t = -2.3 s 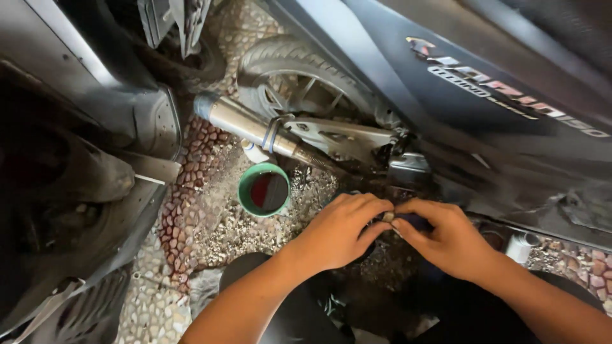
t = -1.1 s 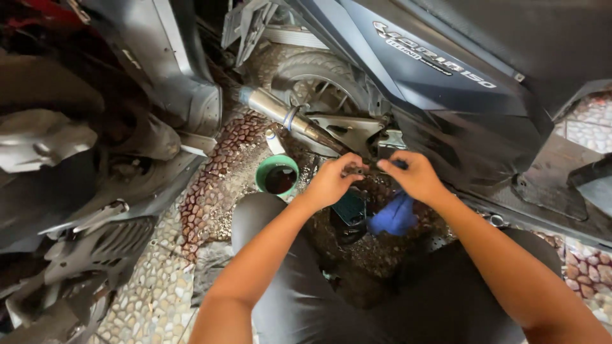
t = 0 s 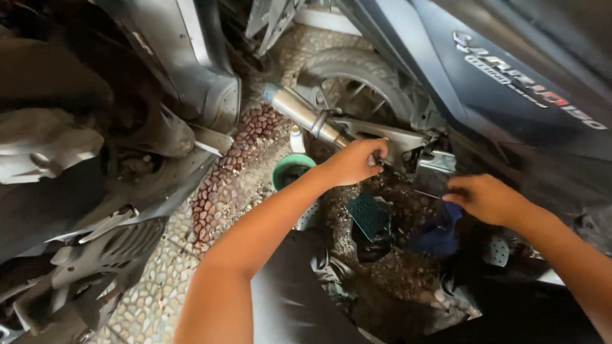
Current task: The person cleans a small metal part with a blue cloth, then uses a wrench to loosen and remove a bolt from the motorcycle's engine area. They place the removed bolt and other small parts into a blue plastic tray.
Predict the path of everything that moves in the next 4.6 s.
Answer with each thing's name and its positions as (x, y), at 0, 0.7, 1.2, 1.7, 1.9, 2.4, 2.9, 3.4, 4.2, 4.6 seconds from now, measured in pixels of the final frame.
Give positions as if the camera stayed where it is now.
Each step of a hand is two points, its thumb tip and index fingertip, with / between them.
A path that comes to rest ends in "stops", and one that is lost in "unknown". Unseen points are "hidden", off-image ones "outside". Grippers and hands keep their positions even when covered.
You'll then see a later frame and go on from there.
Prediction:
blue cloth: (438, 234) (469, 204) (483, 182) (490, 178) (497, 174) (488, 174) (480, 170) (478, 168) (466, 210) (412, 214)
small metal socket wrench: (377, 159) (398, 120) (427, 137) (439, 170) (445, 177) (438, 170) (431, 163) (435, 166) (410, 162) (407, 156)
left hand: (381, 171)/(381, 157) (393, 113)/(407, 115) (414, 130)/(414, 134) (442, 176)/(446, 168) (447, 177)/(453, 173) (449, 185)/(453, 168) (446, 177)/(445, 161) (447, 180)/(449, 162) (418, 168)/(426, 162) (412, 163)/(419, 154)
right hand: (446, 201)/(452, 195) (462, 177)/(458, 169) (484, 175)/(479, 164) (479, 183)/(485, 170) (469, 190)/(475, 178) (472, 177)/(472, 164) (466, 177)/(463, 162) (466, 179)/(462, 167) (485, 226)/(478, 224) (469, 216)/(473, 220)

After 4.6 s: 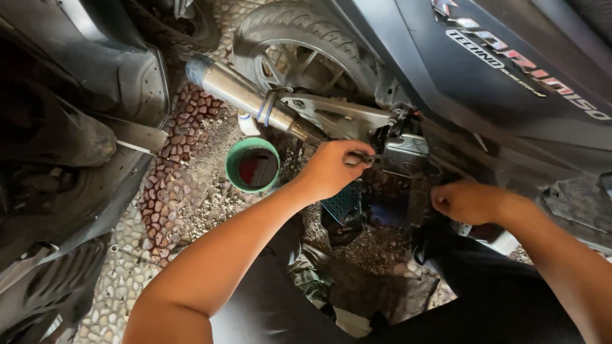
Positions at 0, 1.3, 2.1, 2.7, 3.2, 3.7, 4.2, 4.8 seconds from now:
small metal socket wrench: (360, 159) (374, 163) (358, 145) (348, 147) (351, 148) stops
blue perforated plastic tray: (342, 202) (342, 202) (342, 202) (342, 202) (342, 202) (342, 202) (342, 202) (349, 190)
left hand: (366, 167)/(373, 155) (385, 169)/(381, 168) (370, 150)/(368, 148) (359, 152)/(360, 149) (362, 153)/(361, 151) (362, 151)/(361, 149) (361, 152)/(365, 148) (366, 157)/(367, 148)
right hand: (436, 205)/(440, 207) (394, 194)/(409, 175) (400, 181)/(422, 166) (412, 164)/(435, 151) (410, 157)/(438, 145) (411, 162)/(433, 152) (350, 211)/(358, 209) (354, 218)/(355, 209)

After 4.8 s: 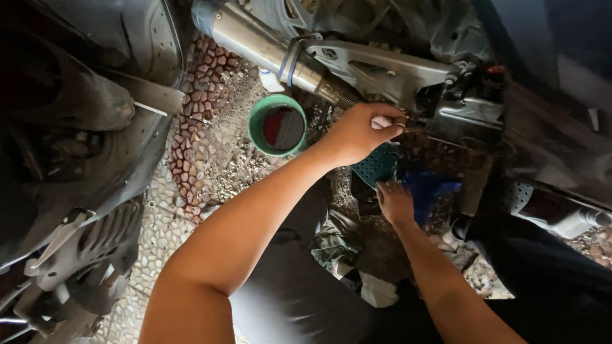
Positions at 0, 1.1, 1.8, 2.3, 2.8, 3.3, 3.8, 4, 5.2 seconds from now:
small metal socket wrench: (386, 122) (384, 120) (386, 124) (370, 114) (368, 110) (366, 109) (366, 115) (366, 116) (368, 129)
blue perforated plastic tray: (376, 165) (386, 154) (365, 184) (358, 191) stops
left hand: (402, 131)/(405, 118) (400, 127)/(402, 113) (400, 134)/(401, 120) (387, 124)/(387, 109) (384, 118)/(385, 104) (381, 119)/(380, 102) (381, 123)/(381, 108) (381, 124)/(381, 107) (382, 138)/(381, 123)
right hand: (379, 190)/(380, 181) (370, 173)/(360, 158) (364, 224)/(361, 217) (445, 189)/(474, 184) (452, 149)/(468, 142) (465, 133)/(478, 122) (466, 138)/(470, 134) (465, 140)/(473, 133) (479, 132)/(490, 127)

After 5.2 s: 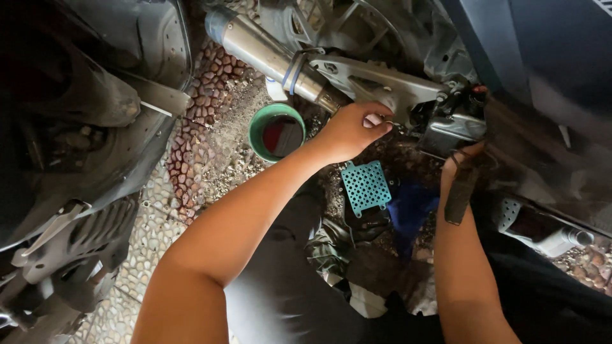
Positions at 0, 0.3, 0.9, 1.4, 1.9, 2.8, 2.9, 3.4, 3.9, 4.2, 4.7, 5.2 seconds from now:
small metal socket wrench: (378, 120) (378, 120) (378, 121) (376, 122) (388, 128) (408, 136) (410, 141) (408, 150) (407, 164) (406, 171) (405, 181) hidden
left hand: (390, 128)/(390, 115) (389, 129)/(390, 117) (391, 129)/(392, 117) (390, 129)/(391, 118) (400, 134)/(403, 125) (416, 142)/(419, 136) (418, 145)/(420, 141) (407, 157)/(410, 152) (382, 128)/(393, 128) (389, 146)/(392, 147) (408, 180)/(411, 175) (434, 168)/(437, 161)
right hand: (480, 142)/(491, 138) (486, 141)/(494, 140) (480, 139)/(489, 138) (474, 142)/(493, 147) (467, 135)/(499, 148) (456, 138)/(495, 141) (457, 139)/(496, 145) (452, 162)/(475, 149) (444, 206)/(469, 195) (434, 208)/(443, 204) (422, 184)/(417, 186) (440, 170)/(440, 170)

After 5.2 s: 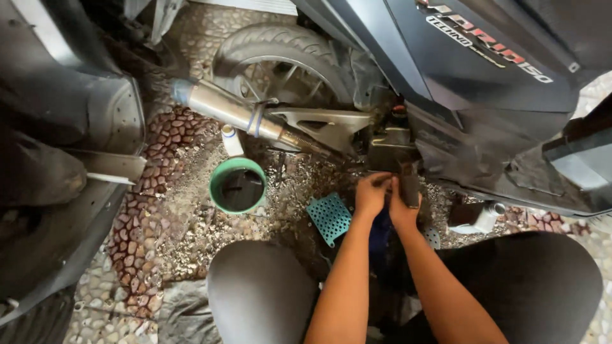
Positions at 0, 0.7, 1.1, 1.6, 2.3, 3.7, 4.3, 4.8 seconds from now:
left hand: (389, 181)/(389, 174) (397, 168)/(392, 154) (414, 155)/(391, 127) (413, 159)/(386, 130) (408, 159)/(386, 133) (405, 159)/(387, 134) stops
right hand: (394, 181)/(393, 181) (386, 177)/(389, 175) (391, 161)/(388, 155) (398, 176)/(390, 166) unknown

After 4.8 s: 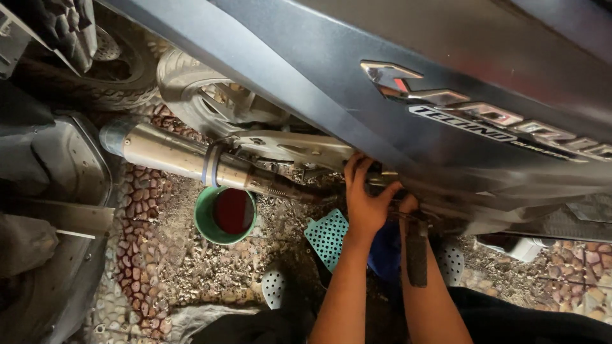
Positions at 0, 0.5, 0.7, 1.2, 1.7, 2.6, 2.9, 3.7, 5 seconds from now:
right hand: (409, 174)/(399, 165) (414, 175)/(402, 162) (414, 177)/(404, 165) (412, 184)/(406, 173) (411, 183)/(408, 172) (425, 191)/(415, 177) (421, 184)/(412, 171) (410, 187)/(414, 177) (405, 185)/(405, 176)

